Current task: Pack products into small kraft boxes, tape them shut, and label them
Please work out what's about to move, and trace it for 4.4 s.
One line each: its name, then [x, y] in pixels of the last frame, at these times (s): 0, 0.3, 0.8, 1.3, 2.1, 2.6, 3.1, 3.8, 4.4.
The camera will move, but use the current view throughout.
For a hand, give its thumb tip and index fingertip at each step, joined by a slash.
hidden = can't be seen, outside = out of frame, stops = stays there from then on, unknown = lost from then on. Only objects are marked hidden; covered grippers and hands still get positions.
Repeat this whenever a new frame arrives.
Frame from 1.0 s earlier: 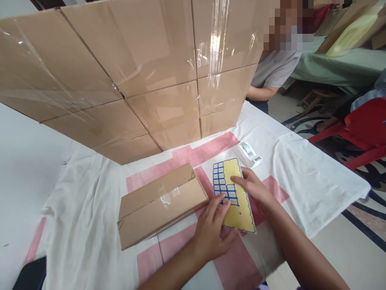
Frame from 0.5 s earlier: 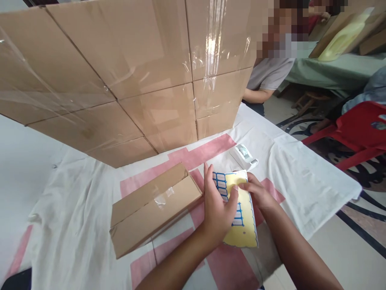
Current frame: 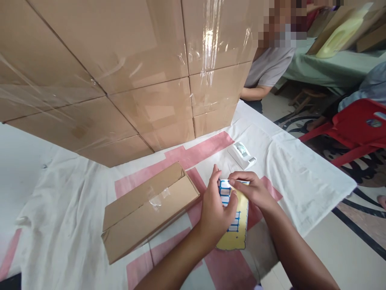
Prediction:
yellow sheet of blue-edged labels: [234, 213] [232, 217] [237, 233] [238, 238] [219, 192] [217, 199] stops
small blue-edged label sticker: hidden hidden [230, 195] [230, 195] [227, 195] [219, 202] [190, 191] stops
left hand: [233, 191]/[221, 170] [233, 198]/[227, 186] [233, 203]/[231, 204] [226, 201]/[230, 204] [225, 203]/[231, 206] [210, 216]/[210, 214] [155, 229]/[151, 204] [151, 229]/[150, 202] [151, 230]/[151, 202]
right hand: [228, 182]/[229, 188] [234, 183]/[240, 192] [236, 201]/[233, 208] [235, 198]/[237, 206] [230, 165]/[224, 165] [221, 201]/[222, 208] [198, 187]/[194, 189] [194, 193]/[190, 195] [195, 190]/[192, 190]

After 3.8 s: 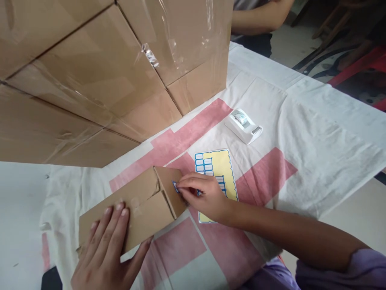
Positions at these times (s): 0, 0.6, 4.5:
left hand: [143, 230]/[126, 210] [143, 231]/[126, 211] [17, 211]/[33, 208]

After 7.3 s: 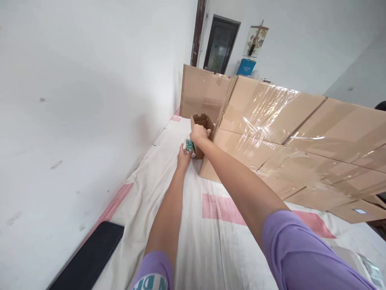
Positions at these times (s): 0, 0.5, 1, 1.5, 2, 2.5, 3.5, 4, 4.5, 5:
small kraft box: [202, 135] [195, 136] [183, 111] [309, 206] outside hidden outside hidden outside outside
green and white carton: [189, 146] [181, 148] [161, 130] [212, 280] outside hidden outside hidden hidden hidden
left hand: [191, 149]/[188, 146] [178, 145]/[177, 146] [161, 132]/[156, 133] outside/[167, 285] outside unknown
right hand: [192, 135]/[193, 134] [188, 135]/[186, 133] [178, 118]/[174, 119] unknown

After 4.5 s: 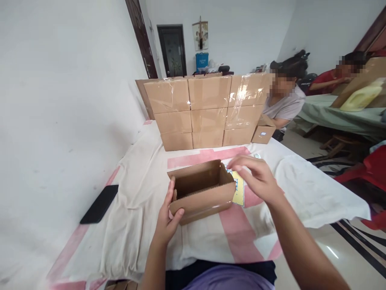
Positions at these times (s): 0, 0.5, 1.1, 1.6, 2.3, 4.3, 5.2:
left hand: [182, 208]/[173, 188] [175, 193]/[160, 178] [174, 194]/[179, 192] [204, 203]/[199, 184] stops

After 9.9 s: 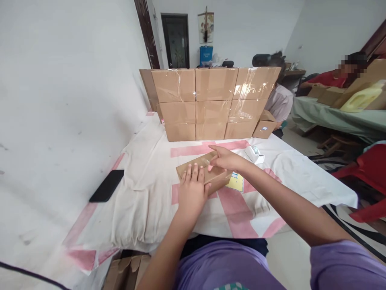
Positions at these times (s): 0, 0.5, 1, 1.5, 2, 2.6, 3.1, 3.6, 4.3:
small kraft box: [203, 175] [203, 174] [204, 174] [204, 173] [206, 171] [200, 177] [238, 161] [282, 144] [275, 140]
left hand: [207, 182]/[201, 167] [213, 181]/[204, 166] [214, 181]/[204, 165] [217, 180]/[206, 168] [217, 180]/[207, 165] [202, 180]/[208, 169] [187, 176]/[198, 173] unknown
right hand: [211, 167]/[210, 146] [211, 169]/[207, 153] [208, 169]/[206, 166] [211, 172]/[212, 169] [229, 181]/[210, 169] [227, 183]/[220, 149] [256, 163]/[268, 140] [274, 143]/[299, 137] [169, 136]/[167, 130]

